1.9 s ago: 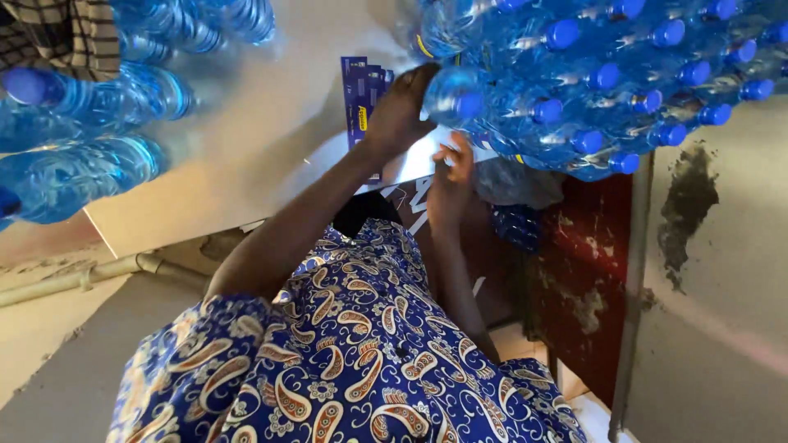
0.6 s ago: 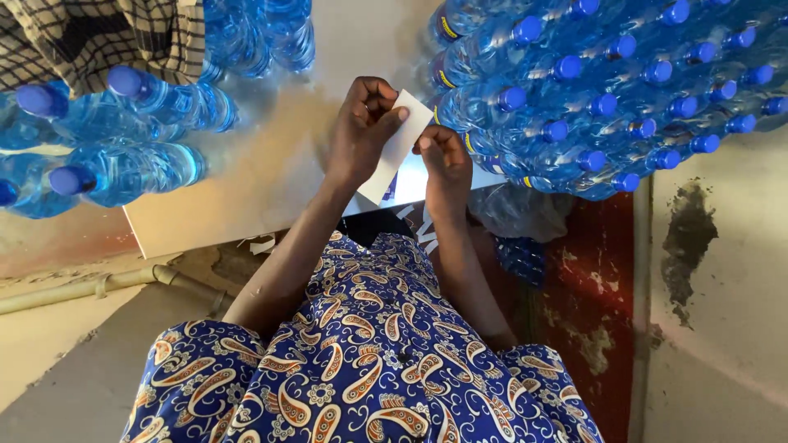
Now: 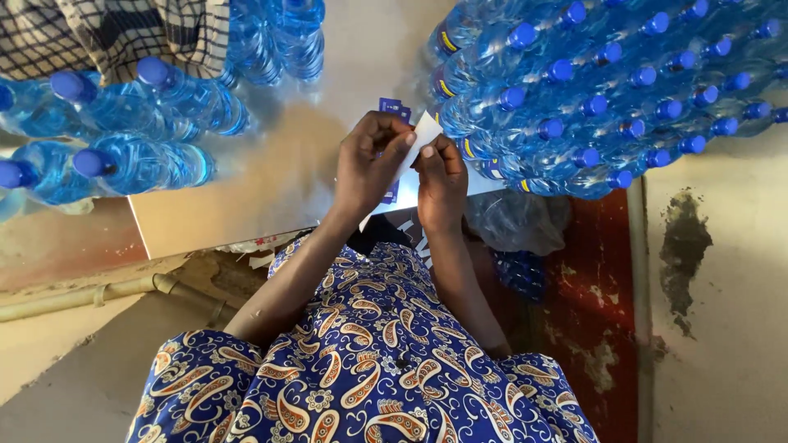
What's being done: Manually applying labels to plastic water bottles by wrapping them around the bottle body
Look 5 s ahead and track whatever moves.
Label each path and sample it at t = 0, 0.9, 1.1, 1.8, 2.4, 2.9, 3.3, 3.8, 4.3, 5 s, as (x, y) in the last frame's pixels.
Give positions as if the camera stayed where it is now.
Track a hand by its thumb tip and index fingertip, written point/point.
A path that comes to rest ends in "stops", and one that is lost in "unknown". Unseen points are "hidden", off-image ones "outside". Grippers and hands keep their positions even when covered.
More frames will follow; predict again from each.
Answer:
blue plastic water bottle: (197, 98) (197, 98) (197, 98) (197, 98) (197, 98) (197, 98) (267, 130) (328, 137) stops
purple bottle label: (406, 154) (421, 189) (432, 162) (437, 137) (451, 170) (619, 102) (441, 164) (321, 193) (330, 207) (331, 202)
white backing paper strip: hidden hidden hidden hidden (330, 177) (72, 322) hidden hidden hidden hidden
left hand: (411, 136)/(406, 125) (428, 178)/(427, 180) (432, 163)/(431, 164) (423, 135)/(420, 120) (304, 148)/(307, 150) (251, 134)/(168, 128) (296, 145)/(240, 125) (341, 200)/(321, 177) (312, 180)/(308, 196) (309, 179)/(309, 190)
right hand: (428, 147)/(422, 154) (446, 172)/(445, 172) (451, 182)/(458, 162) (452, 233)/(452, 214) (507, 177)/(503, 163) (601, 232)/(606, 209) (489, 200)/(516, 172) (356, 183)/(360, 177) (360, 189)/(359, 196) (359, 179)/(357, 187)

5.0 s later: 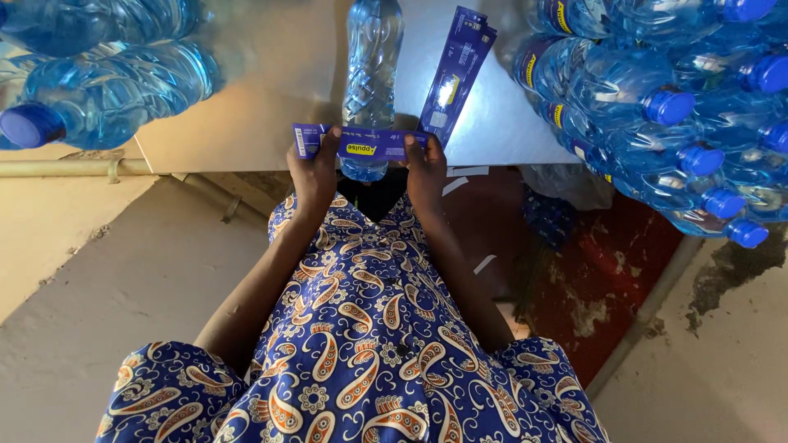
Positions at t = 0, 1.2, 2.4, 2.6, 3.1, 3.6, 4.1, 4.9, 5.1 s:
blue plastic water bottle: (371, 74) (352, 133) (567, 158) (555, 151) stops
purple bottle label: (366, 144) (346, 167) (519, 129) (506, 124) stops
purple bottle label: hidden hidden hidden hidden hidden (396, 131) (423, 173) (610, 273) (596, 307)
stack of purple labels: (454, 81) (454, 81) (442, 88) (427, 95) (385, 98) (393, 90) stops
white backing paper strip: hidden hidden hidden hidden hidden hidden hidden (415, 162) (428, 234)
left hand: (343, 126)/(340, 143) (309, 161)/(319, 158) (436, 98)/(465, 83) (419, 105)/(414, 75) (374, 103)/(368, 98) (382, 130)/(382, 130) (426, 147)/(415, 130) (401, 154)/(386, 155) (424, 250)/(425, 236)
right hand: (406, 134)/(402, 140) (396, 93)/(327, 101) (531, 164)/(599, 161) (523, 167)/(584, 166) (404, 141)/(423, 120) (403, 123)/(412, 112) (454, 164)/(455, 157) (635, 311)/(655, 316) (616, 332)/(639, 335)

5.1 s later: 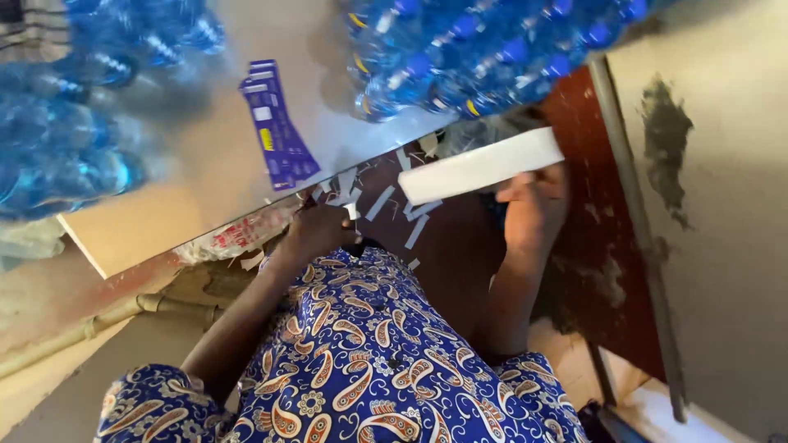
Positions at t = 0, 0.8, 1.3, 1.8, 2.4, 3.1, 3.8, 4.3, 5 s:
blue plastic water bottle: (68, 178) (68, 178) (68, 178) (61, 171) (202, 143) (212, 142) (207, 143) (182, 160) (200, 143)
purple bottle label: (480, 166) (377, 168) (246, 138) (313, 211) (189, 172) (240, 196) (236, 191) (215, 202) (236, 202)
left hand: (354, 224)/(351, 215) (335, 170)/(345, 168) (323, 209)/(287, 191) (117, 152)/(32, 194) (231, 153)/(187, 146) (221, 201)/(218, 207) (201, 186)/(203, 193) (213, 215)/(222, 207) (186, 190)/(204, 203)
right hand: (508, 176)/(523, 165) (459, 218)/(457, 217) (355, 204)/(348, 195) (333, 194)/(328, 189) (244, 147)/(252, 144) (275, 164)/(277, 165) (263, 169)/(265, 171) (217, 182)/(214, 171) (246, 97)/(169, 116)

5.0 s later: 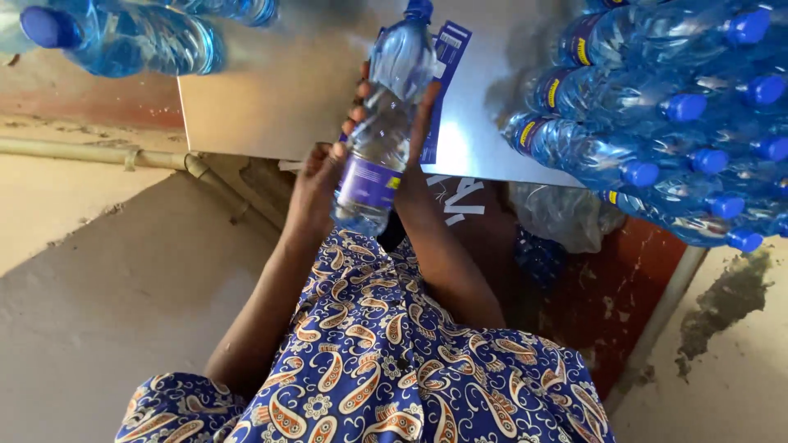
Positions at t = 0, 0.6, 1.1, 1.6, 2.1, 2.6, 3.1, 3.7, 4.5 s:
blue plastic water bottle: (385, 123) (494, 145) (579, 215) (615, 199) stops
purple bottle label: (371, 183) (450, 170) (535, 192) hidden hidden hidden hidden hidden hidden
purple bottle label: hidden hidden hidden hidden (440, 80) (457, 114) (462, 152) (472, 192) (645, 320)
stack of purple labels: (441, 86) (441, 86) (441, 86) (429, 96) (434, 96) (450, 102) stops
left hand: (336, 149)/(339, 164) (455, 205)/(459, 121) (519, 218)/(535, 170) (433, 112)/(410, 89) (427, 134)/(423, 103) (415, 73)/(423, 56) (479, 112)/(490, 92) (500, 160)/(489, 144) (437, 185)/(431, 175)
right hand: (439, 82)/(362, 67) (455, 158)/(517, 125) (550, 208)/(607, 227) (531, 206)/(548, 208) (432, 91)/(452, 92) (478, 111)/(478, 109) (466, 147)/(466, 137) (519, 178)/(507, 171) (677, 352)/(671, 350)

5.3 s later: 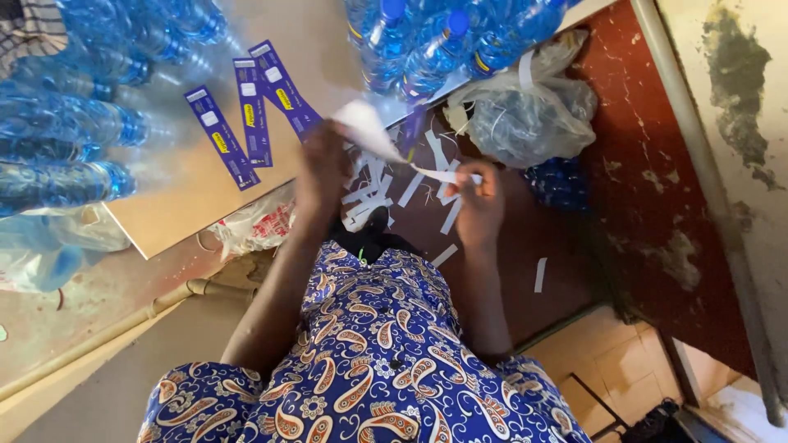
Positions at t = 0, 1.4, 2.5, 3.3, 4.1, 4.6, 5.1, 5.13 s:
blue plastic water bottle: hidden outside outside (263, 8) (248, 5) outside outside outside
purple bottle label: (372, 133) (304, 108) (270, 53) (274, 70) (250, 70) (250, 57) hidden hidden
left hand: (336, 137)/(343, 137) outside (241, 24)/(244, 36) (250, 56)/(246, 63) (235, 59)/(243, 74) (243, 55)/(222, 36) (330, 14)/outside (335, 10)/outside
right hand: (458, 172)/(459, 172) (353, 95)/(363, 93) (318, 71)/(327, 65) (305, 70)/(311, 65) (268, 2)/(268, 29) (298, 4)/(269, 1) (291, 12)/outside (301, 30)/outside

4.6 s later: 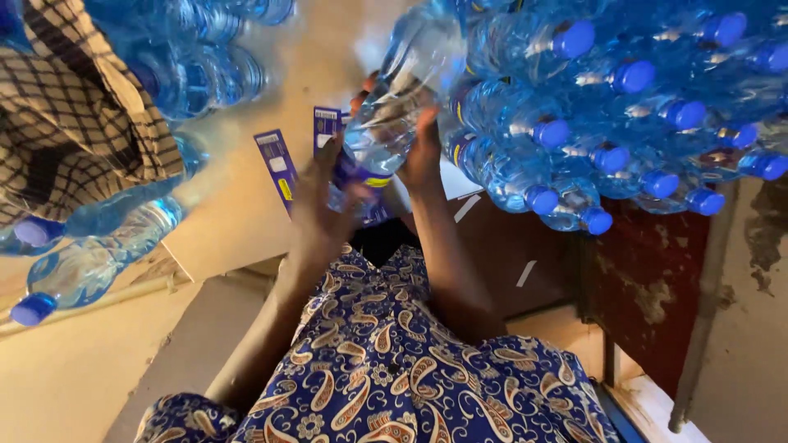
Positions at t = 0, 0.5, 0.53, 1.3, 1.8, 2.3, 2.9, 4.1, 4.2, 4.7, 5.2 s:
blue plastic water bottle: (400, 96) (456, 50) (463, 43) (452, 32) stops
purple bottle label: (367, 172) hidden hidden hidden hidden (429, 45) stops
purple bottle label: hidden hidden hidden (344, 137) (363, 117) (382, 153) (423, 255) (498, 337) (495, 342) (197, 341) (330, 248)
left hand: (363, 176)/(337, 136) (442, 85)/(430, 15) (448, 77)/(433, 7) (308, 112)/(295, 96) (361, 128)/(347, 105) (387, 167)/(380, 154) (431, 264)/(415, 243) (490, 329)/(495, 321) (479, 335)/(483, 329) (278, 360)/(273, 353) (239, 292)/(167, 294)
right hand: (428, 112)/(391, 88) (423, 132)/(470, 93) (422, 136)/(455, 103) (371, 126)/(373, 130) (372, 134)/(379, 125) (388, 144)/(390, 139) (440, 241)/(434, 236) (518, 356)/(503, 323) (487, 370)/(488, 330) (440, 287)/(449, 256) (364, 271)/(370, 250)

